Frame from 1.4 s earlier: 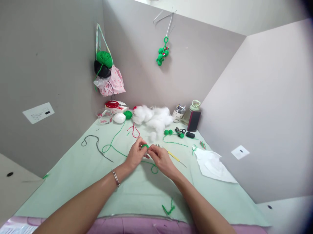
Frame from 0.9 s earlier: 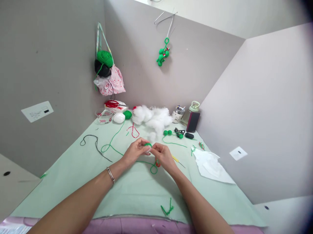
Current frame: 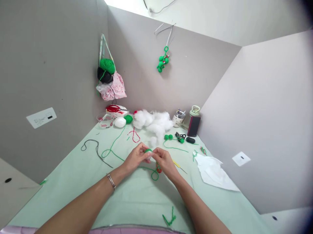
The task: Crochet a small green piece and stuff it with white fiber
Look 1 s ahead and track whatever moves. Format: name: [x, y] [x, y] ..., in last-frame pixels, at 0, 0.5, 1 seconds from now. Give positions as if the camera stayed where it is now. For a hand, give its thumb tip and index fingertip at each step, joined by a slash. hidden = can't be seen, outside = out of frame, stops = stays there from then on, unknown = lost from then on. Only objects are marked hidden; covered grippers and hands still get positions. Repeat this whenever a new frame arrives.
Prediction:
right hand: [150, 152]/[153, 158] [150, 157]/[152, 162] [151, 154]/[152, 152]

